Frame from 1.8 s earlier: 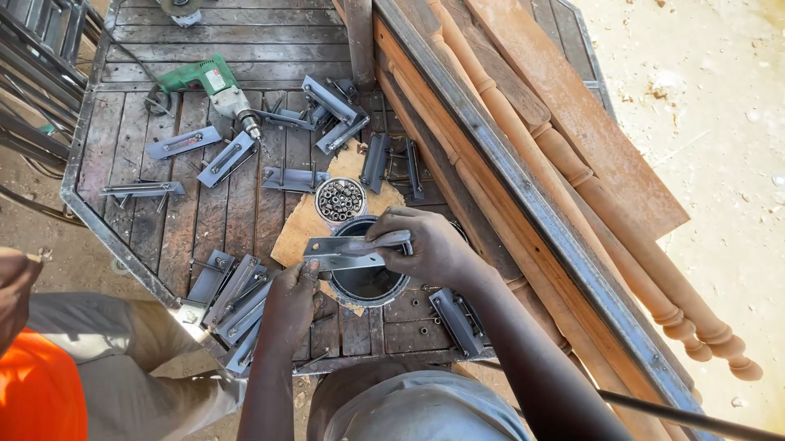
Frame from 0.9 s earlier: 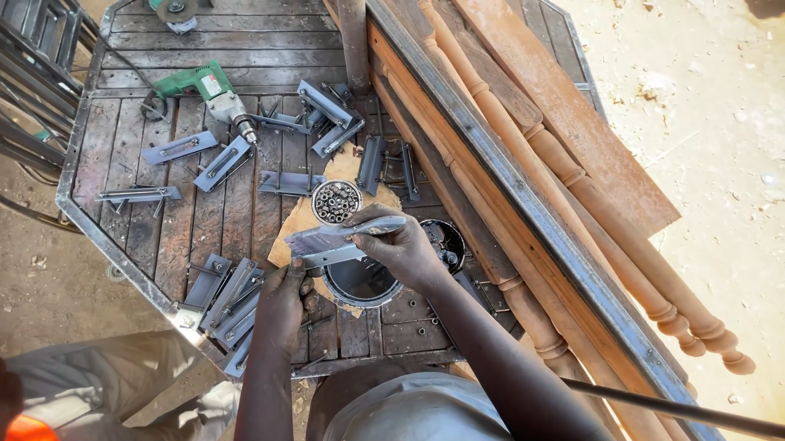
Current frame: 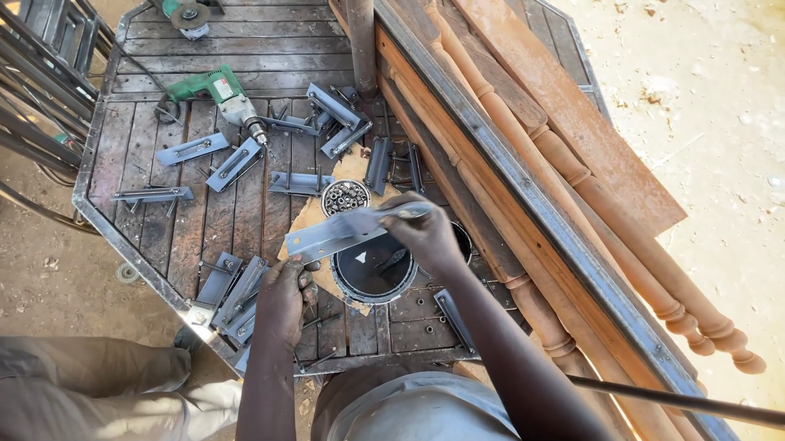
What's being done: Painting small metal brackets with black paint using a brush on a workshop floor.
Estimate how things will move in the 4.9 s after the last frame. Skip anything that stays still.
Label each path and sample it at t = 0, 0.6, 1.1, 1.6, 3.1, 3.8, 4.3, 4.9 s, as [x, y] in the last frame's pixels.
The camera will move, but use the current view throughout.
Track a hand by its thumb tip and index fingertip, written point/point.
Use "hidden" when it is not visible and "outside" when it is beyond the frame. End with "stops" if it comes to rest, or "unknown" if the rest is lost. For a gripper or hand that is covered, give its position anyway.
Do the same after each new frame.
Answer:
paintbrush coated in gray paint: [383, 217] [427, 196] [425, 196] [422, 194] [345, 227] [410, 219] [399, 217] [388, 218]
gray metal angle bracket with holes: [334, 236] [329, 239] [332, 238] [338, 236] [340, 250] [323, 248] [325, 249] [335, 244]
left hand: [296, 256]/[321, 265] [295, 261]/[314, 269] [298, 263]/[316, 269] [304, 256]/[321, 264] [300, 257]/[323, 270] [283, 262]/[306, 271] [285, 266]/[306, 274] [296, 262]/[317, 268]
right hand: [383, 230]/[383, 216] [431, 201]/[431, 190] [424, 199]/[424, 186] [424, 196]/[425, 183] [353, 229]/[345, 217] [415, 221]/[409, 209] [404, 216]/[403, 203] [392, 216]/[391, 214]

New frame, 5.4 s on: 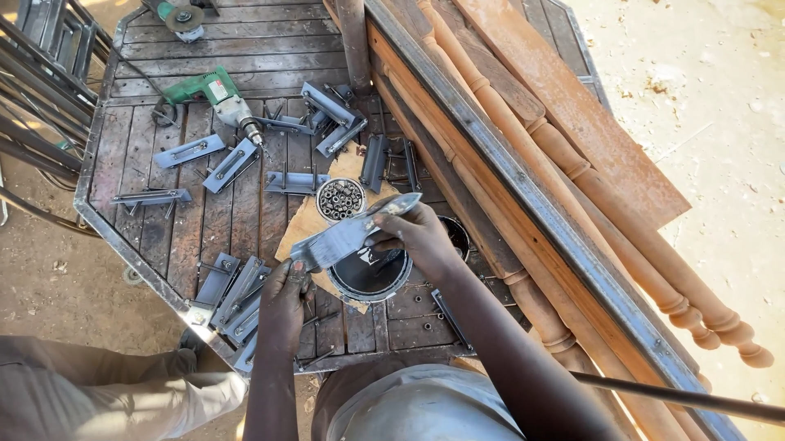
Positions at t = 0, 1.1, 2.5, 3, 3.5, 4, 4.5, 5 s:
paintbrush coated in gray paint: [367, 223] [398, 220] [424, 202] [413, 214] [356, 239] [400, 225] [394, 224] [375, 231]
gray metal angle bracket with holes: [335, 244] [321, 234] [349, 257] [335, 266] [304, 281] [346, 264] [356, 254] [352, 250]
left hand: [297, 259]/[318, 264] [304, 277]/[318, 276] [294, 290]/[300, 266] [281, 307]/[291, 276] [254, 324]/[258, 317] [294, 300]/[299, 270] [308, 288]/[311, 259] [309, 280]/[309, 270]
right hand: [373, 221]/[373, 214] [412, 214]/[406, 218] [440, 194]/[433, 191] [423, 205]/[419, 207] [350, 243]/[356, 239] [418, 215]/[414, 216] [408, 212]/[405, 211] [391, 218]/[381, 220]

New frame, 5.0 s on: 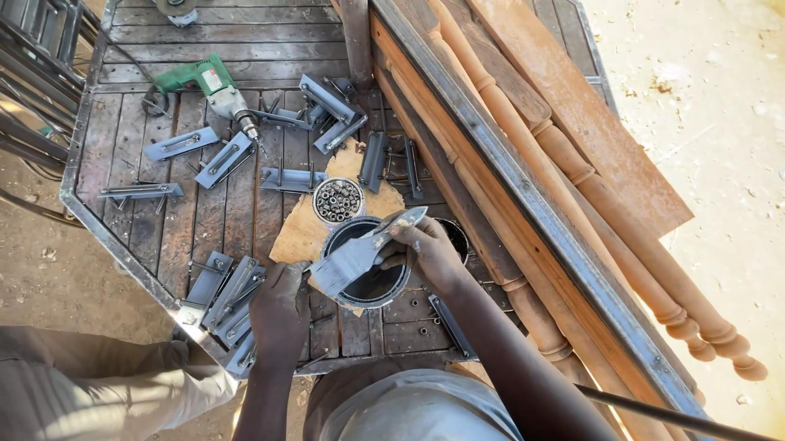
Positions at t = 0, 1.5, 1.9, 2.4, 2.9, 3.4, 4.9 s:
paintbrush coated in gray paint: [373, 244] [434, 210] [425, 228] [426, 227] [401, 237] [403, 234] [442, 230]
gray metal angle bracket with holes: [348, 261] [340, 260] [333, 256] [347, 265] [362, 267] [366, 267] [349, 274]
left hand: [303, 291]/[303, 281] [283, 297]/[294, 269] [284, 293]/[290, 268] [291, 297]/[301, 280] [314, 292]/[312, 273] [315, 292]/[318, 289] [301, 295]/[312, 271]
right hand: [390, 231]/[379, 232] [452, 202]/[443, 204] [440, 219]/[434, 221] [441, 217]/[435, 222] [413, 225]/[410, 228] [421, 219]/[412, 219] [461, 220]/[450, 222]

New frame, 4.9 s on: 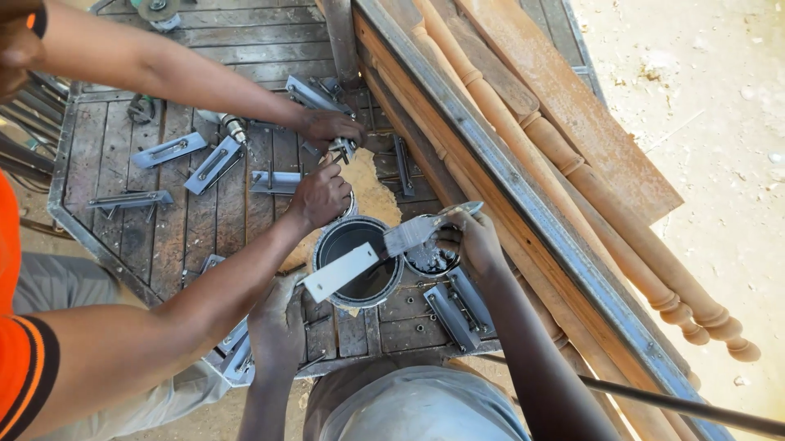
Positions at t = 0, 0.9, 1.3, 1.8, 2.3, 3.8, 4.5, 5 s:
paintbrush coated in gray paint: [433, 224] [364, 225] [352, 235] [359, 240] [390, 238] [388, 229] [392, 227] [357, 272]
gray metal angle bracket with holes: [341, 272] [332, 308] [307, 302] [292, 291] [328, 264] [319, 274] [320, 275] [333, 260]
left hand: [293, 295]/[304, 271] [311, 332]/[310, 318] [283, 338]/[294, 334] [278, 331]/[285, 318] [299, 278]/[306, 281] [278, 282]/[284, 284] [276, 288]/[287, 293] [290, 284]/[294, 293]
right hand: [452, 214]/[441, 217] [358, 221]/[366, 226] [338, 239]/[345, 223] [359, 240]/[363, 233] [405, 226]/[403, 220] [401, 218]/[401, 216] [407, 213]/[404, 214] [375, 261]/[366, 252]

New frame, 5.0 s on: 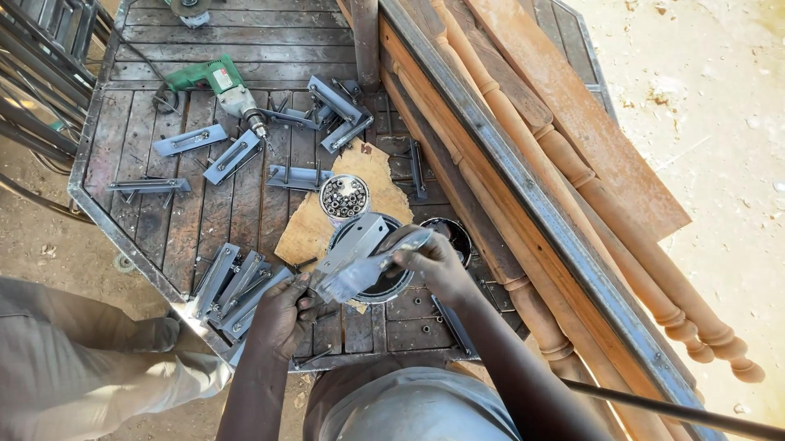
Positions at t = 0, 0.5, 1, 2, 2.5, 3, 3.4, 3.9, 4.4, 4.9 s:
paintbrush coated in gray paint: [375, 263] [419, 213] [387, 219] [429, 200] [432, 197] [370, 265] [435, 198] [448, 212] [433, 229] [381, 252]
gray metal angle bracket with holes: [350, 252] [341, 254] [338, 254] [333, 262] [329, 265] [344, 248] [344, 259] [336, 272] [343, 292] [344, 293]
left hand: [307, 273]/[309, 282] [306, 264]/[314, 271] [306, 260]/[317, 272] [287, 274]/[302, 280] [284, 276]/[296, 282] [304, 274]/[304, 281] [301, 280]/[304, 288] [310, 303]/[313, 290] [303, 325]/[316, 316] [305, 320]/[314, 317]
right hand: [394, 253]/[384, 245] [436, 203]/[432, 199] [399, 209]/[398, 207] [441, 194]/[437, 189] [443, 194]/[440, 187] [380, 262]/[372, 253] [448, 194]/[446, 185] [463, 209]/[459, 204] [447, 226]/[444, 219] [396, 246]/[390, 241]

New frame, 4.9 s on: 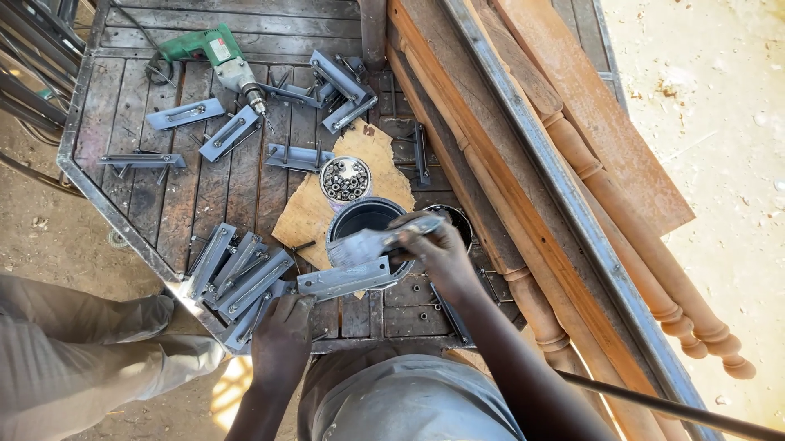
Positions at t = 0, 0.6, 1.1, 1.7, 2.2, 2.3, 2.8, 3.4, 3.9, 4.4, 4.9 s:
paintbrush coated in gray paint: [385, 239] [429, 221] [404, 229] [431, 225] [356, 229] [348, 230] [406, 234] [450, 232] [465, 242] [452, 249] [443, 254]
gray metal angle bracket with holes: [345, 279] [327, 264] [333, 261] [336, 259] [345, 266] [347, 266] [335, 264] [320, 252] [316, 250] [319, 276] [249, 304]
left hand: [304, 305]/[314, 302] [287, 295]/[292, 284] [289, 289]/[298, 276] [286, 285]/[293, 278] [285, 289]/[305, 272] [286, 298]/[305, 272] [277, 284]/[293, 270] [268, 273]/[277, 261] [290, 302]/[289, 288] [296, 329]/[295, 318] [241, 365]/[242, 346]
right hand: [401, 234]/[395, 228] [437, 219]/[436, 213] [417, 214]/[412, 221] [444, 209]/[441, 215] [376, 237]/[366, 213] [364, 238]/[352, 217] [416, 236]/[413, 223] [461, 235]/[458, 225] [480, 243]/[473, 243] [471, 270]/[468, 275] [370, 332]/[376, 341]

